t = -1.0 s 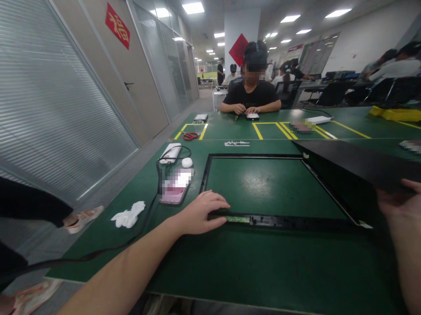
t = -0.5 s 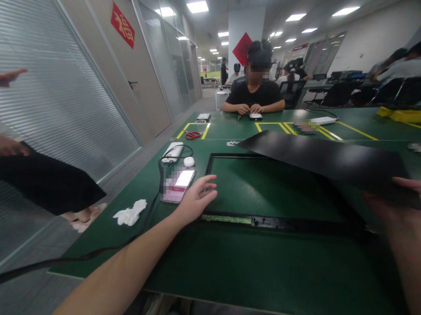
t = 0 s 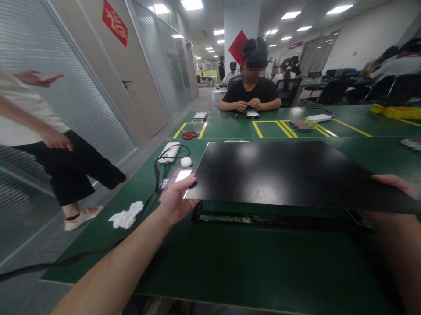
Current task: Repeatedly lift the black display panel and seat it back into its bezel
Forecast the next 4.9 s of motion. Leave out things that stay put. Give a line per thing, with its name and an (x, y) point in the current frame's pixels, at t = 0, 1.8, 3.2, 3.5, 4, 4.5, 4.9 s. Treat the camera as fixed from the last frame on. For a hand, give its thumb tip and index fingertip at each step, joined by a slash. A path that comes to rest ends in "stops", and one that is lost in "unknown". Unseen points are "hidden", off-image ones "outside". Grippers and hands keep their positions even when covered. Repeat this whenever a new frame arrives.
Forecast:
black display panel: (286, 173) (266, 180) stops
left hand: (198, 179)/(206, 168) (208, 186)/(213, 175) (210, 190)/(215, 176) (200, 178)/(212, 175) (201, 181)/(212, 176) (207, 188)/(213, 180) (208, 189)/(211, 175)

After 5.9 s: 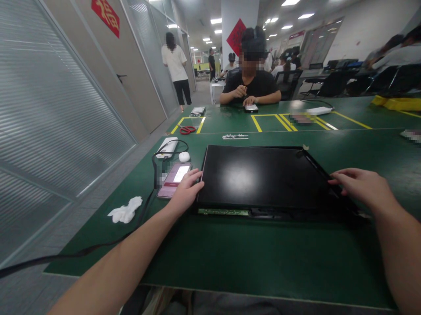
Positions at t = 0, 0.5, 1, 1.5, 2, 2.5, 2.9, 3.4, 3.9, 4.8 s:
left hand: (204, 183)/(206, 175) (205, 188)/(207, 181) (207, 188)/(207, 181) (206, 190)/(208, 177) (209, 191)/(206, 174) (212, 203)/(212, 182) (208, 206)/(215, 190) (208, 205)/(215, 194) (207, 204)/(215, 194) (199, 187)/(202, 166)

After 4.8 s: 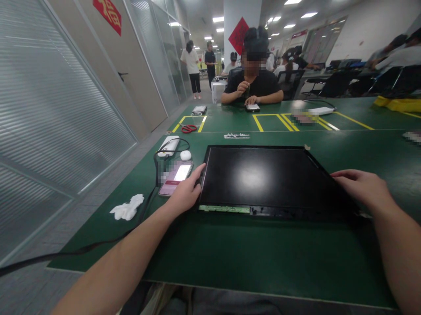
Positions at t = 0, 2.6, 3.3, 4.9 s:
black display panel: (266, 176) (267, 166) (277, 161) hidden
left hand: (200, 185)/(204, 164) (211, 184)/(213, 160) (203, 176)/(209, 156) (225, 224)/(230, 193)
right hand: (335, 178)/(333, 179) (329, 173)/(328, 175) (350, 163)/(335, 164) unknown

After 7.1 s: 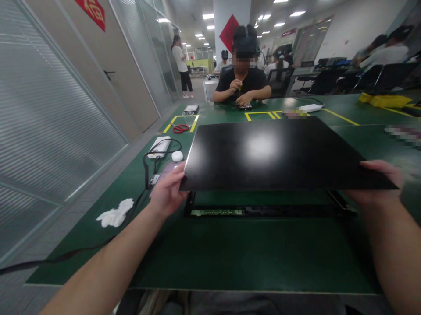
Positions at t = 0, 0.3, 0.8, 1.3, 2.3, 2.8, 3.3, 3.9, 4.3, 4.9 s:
black display panel: (273, 155) (262, 160) (247, 166) (253, 168) (254, 170) stops
left hand: (186, 172)/(194, 160) (182, 173)/(189, 159) (185, 175)/(190, 161) (192, 178)/(196, 162) (195, 181)/(201, 166) (198, 181)/(202, 166) (201, 184)/(203, 169) (199, 185)/(201, 170) stops
right hand: (355, 160)/(340, 152) (331, 168)/(321, 164) (329, 165)/(321, 162) (331, 162)/(324, 162) (324, 164)/(320, 167) (321, 167)/(320, 169) (327, 170)/(323, 171) (319, 178)/(315, 176) (323, 181)/(314, 176) (323, 181)/(315, 176)

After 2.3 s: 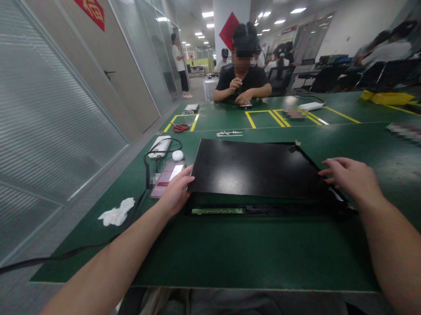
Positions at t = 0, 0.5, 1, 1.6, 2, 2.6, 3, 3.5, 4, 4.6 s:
left hand: (196, 180)/(202, 165) (199, 180)/(203, 165) (202, 183)/(204, 168) (200, 184)/(201, 169) (201, 184)/(203, 170) (201, 185)/(201, 171) (200, 184)/(200, 169) (200, 191)/(202, 180) stops
right hand: (325, 162)/(321, 165) (322, 165)/(321, 167) (328, 169)/(324, 169) (320, 177)/(316, 175) stops

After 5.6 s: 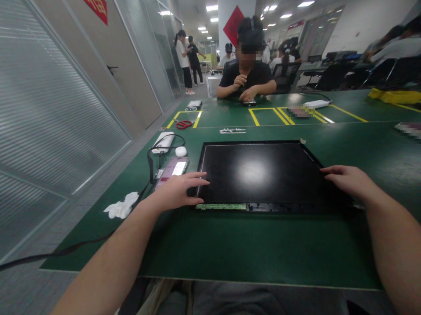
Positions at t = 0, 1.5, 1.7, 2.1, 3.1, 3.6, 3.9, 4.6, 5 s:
left hand: (201, 201)/(209, 185) (201, 200)/(208, 186) (201, 200)/(208, 186) (199, 183)/(206, 177) (200, 185)/(208, 181) (199, 184)/(208, 182) (199, 182)/(207, 181) (199, 182)/(204, 172) (196, 177)/(200, 162)
right hand: (324, 176)/(320, 173) (330, 181)/(318, 172) (331, 181)/(317, 172) (326, 176)/(319, 173) (271, 235)/(244, 226) unknown

